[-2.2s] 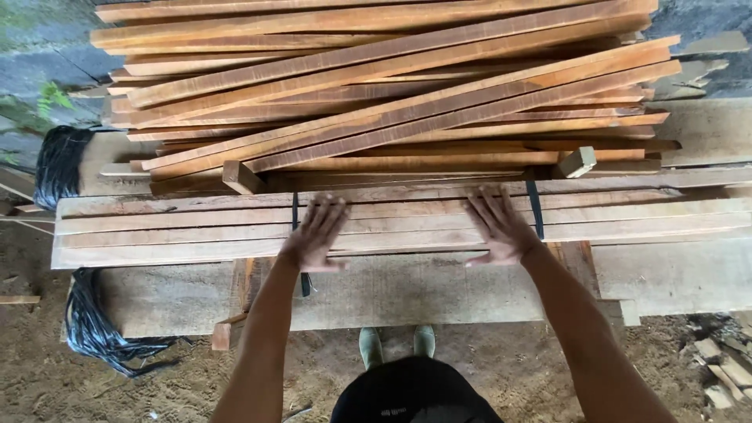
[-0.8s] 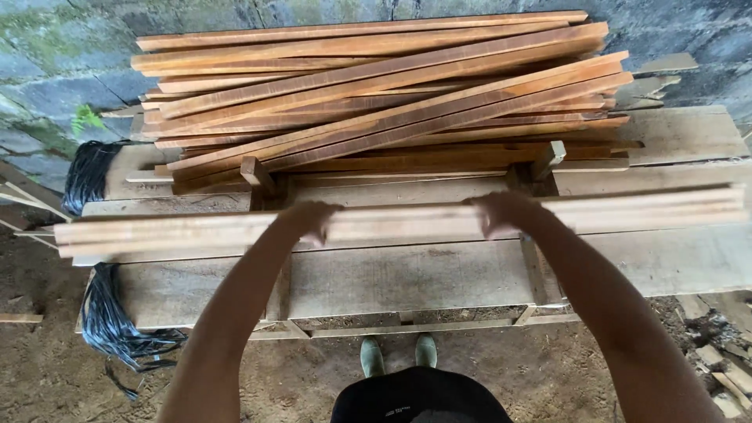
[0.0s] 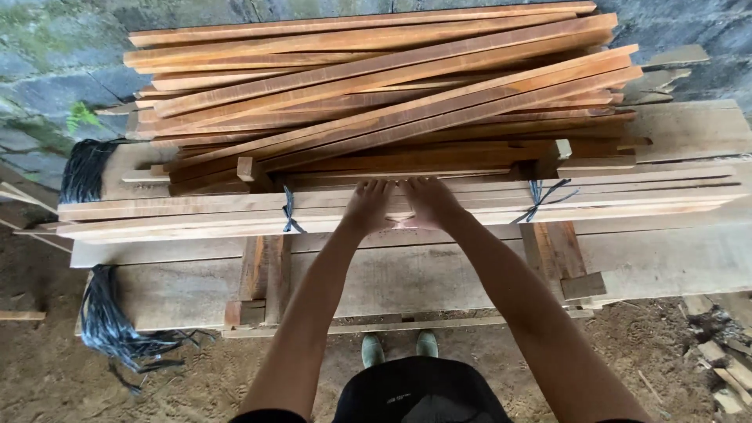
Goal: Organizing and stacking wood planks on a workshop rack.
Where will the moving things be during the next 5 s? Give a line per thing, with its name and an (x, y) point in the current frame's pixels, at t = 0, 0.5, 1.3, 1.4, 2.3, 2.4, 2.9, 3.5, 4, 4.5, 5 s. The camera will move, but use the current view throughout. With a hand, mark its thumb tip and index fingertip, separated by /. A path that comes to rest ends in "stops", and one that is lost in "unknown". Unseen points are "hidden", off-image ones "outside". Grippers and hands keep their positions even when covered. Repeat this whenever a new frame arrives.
left hand: (393, 227)/(394, 185) (349, 228)/(334, 196) (359, 229)/(351, 188) (366, 228)/(356, 186) (366, 235)/(348, 197) (366, 242)/(349, 200) (359, 213)/(345, 186) (356, 212)/(346, 184) (357, 181)/(348, 195) (365, 177)/(356, 190) (363, 185)/(351, 204)
right hand: (405, 225)/(403, 184) (447, 226)/(455, 192) (443, 221)/(446, 172) (445, 218)/(452, 178) (442, 232)/(460, 199) (445, 235)/(461, 200) (443, 208)/(456, 180) (438, 200)/(447, 176) (429, 178)/(444, 190) (428, 179)/(452, 198) (419, 172)/(448, 194)

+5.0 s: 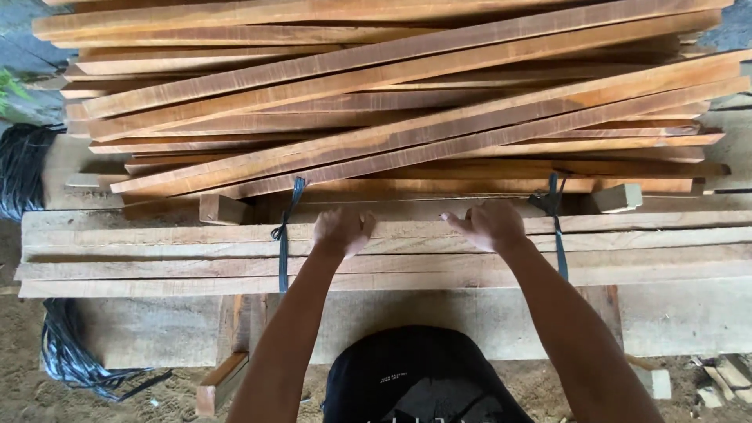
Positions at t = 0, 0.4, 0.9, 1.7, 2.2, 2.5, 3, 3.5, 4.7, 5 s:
tied bundle of pale planks: (414, 254) (411, 252) (417, 244) (412, 234) (414, 233) (417, 236) (430, 240) (425, 242) (424, 248) (431, 266)
left hand: (370, 219)/(354, 238) (370, 216)/(351, 239) (365, 216)/(358, 228) (369, 198)/(362, 204) (365, 195)/(358, 198) (381, 213)/(374, 191) (435, 272)/(428, 282) (370, 256)/(365, 264) (351, 247)/(355, 242) (347, 265)/(353, 250)
right hand: (441, 212)/(474, 237) (446, 213)/(475, 238) (444, 210)/(474, 224) (455, 206)/(461, 209) (453, 204)/(466, 207) (457, 220)/(463, 208) (454, 210)/(468, 212) (433, 204)/(469, 220) (425, 251)/(457, 228) (449, 279)/(481, 239)

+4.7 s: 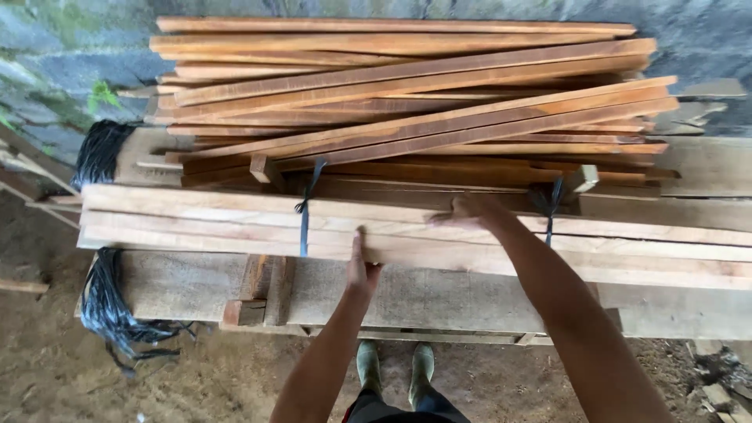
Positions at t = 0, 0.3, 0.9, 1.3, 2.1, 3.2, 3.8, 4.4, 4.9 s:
tied bundle of pale planks: (421, 235) (426, 249) (442, 268) (438, 269) (497, 309) outside outside outside outside
left hand: (358, 229)/(362, 237) (353, 244)/(359, 241) (337, 269)/(339, 248) (341, 269)/(335, 249) (396, 288)/(383, 259) outside/(713, 235) outside/(741, 251) outside outside
right hand: (420, 229)/(449, 220) (440, 253)/(469, 227) (480, 307)/(528, 237) (498, 335)/(546, 261) (546, 385)/(602, 312) outside outside outside outside

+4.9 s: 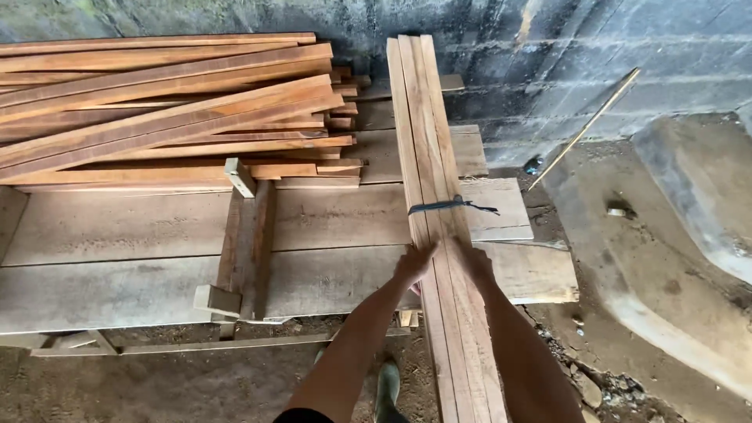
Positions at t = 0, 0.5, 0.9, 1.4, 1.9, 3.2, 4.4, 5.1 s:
tied bundle of pale planks: (447, 258) (447, 254) (452, 234) (454, 242) (453, 244) (437, 247) (418, 252) (416, 249)
left hand: (444, 248)/(424, 253) (440, 253)/(423, 252) (429, 244)/(422, 215) (440, 261)/(429, 253) (434, 263)/(427, 246) (430, 270)/(412, 242) (404, 275)/(399, 251) (404, 275)/(397, 250)
right hand: (449, 263)/(444, 238) (455, 240)/(469, 251) (441, 212)/(473, 198) (420, 233)/(457, 197) (424, 230)/(452, 197) (429, 236)/(463, 233) (389, 239)/(431, 214) (396, 237)/(437, 220)

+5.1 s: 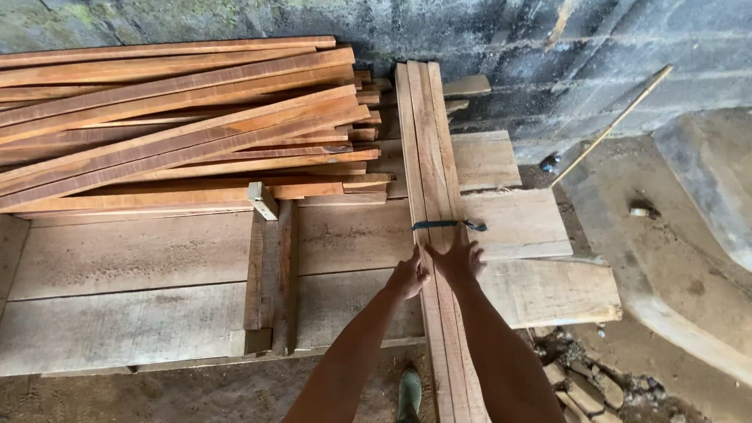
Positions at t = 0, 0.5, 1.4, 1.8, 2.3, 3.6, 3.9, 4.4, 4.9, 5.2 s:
tied bundle of pale planks: (442, 253) (443, 246) (449, 252) (451, 251) (452, 250) (494, 241) stops
left hand: (429, 278)/(420, 253) (435, 239)/(415, 204) (441, 243)/(427, 203) (440, 245)/(431, 202) (437, 243)/(427, 197) (221, 236)/(225, 217) (157, 254)/(160, 232) (118, 262)/(114, 238) (82, 250)/(80, 227) (57, 238)/(54, 215)
right hand: (422, 242)/(461, 223) (405, 193)/(425, 162) (411, 173)/(426, 148) (414, 176)/(428, 150) (419, 178)/(429, 154) (314, 219)/(318, 195) (261, 249)/(256, 222) (193, 237)/(182, 216) (187, 233)/(175, 210) (158, 225)/(147, 203)

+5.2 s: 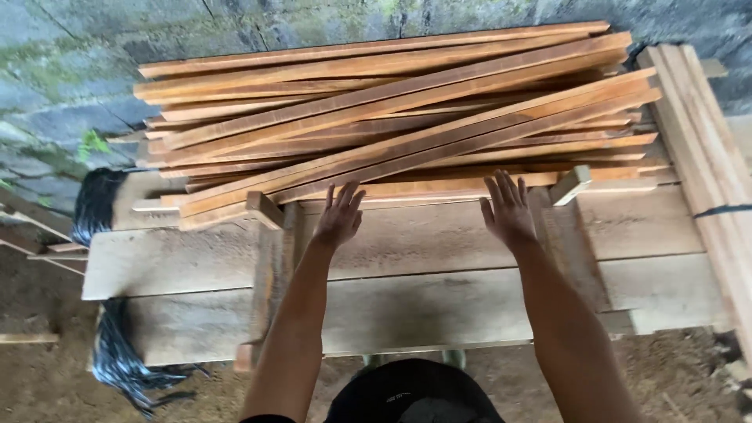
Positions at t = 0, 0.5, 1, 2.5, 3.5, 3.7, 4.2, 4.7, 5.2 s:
bunch of loose orange planks: (376, 47) (376, 47) (376, 47) (374, 80) (378, 93) (374, 88) (373, 97) (387, 120) (390, 163)
long orange plank: (364, 65) (364, 65) (364, 65) (364, 65) (364, 65) (364, 65) (364, 65) (383, 134) (385, 177)
left hand: (358, 213)/(363, 191) (334, 194)/(339, 171) (337, 112)/(341, 87) (335, 92)/(319, 52) (349, 70)/(328, 59) (347, 60)/(327, 58) (347, 65)/(324, 72) (350, 91)/(335, 92) (354, 158)/(338, 124)
right hand: (482, 198)/(484, 175) (452, 178)/(450, 154) (450, 91)/(450, 63) (444, 60)/(458, 28) (437, 46)/(457, 41) (438, 45)/(460, 44) (436, 48)/(461, 59) (440, 65)/(464, 75) (446, 145)/(463, 104)

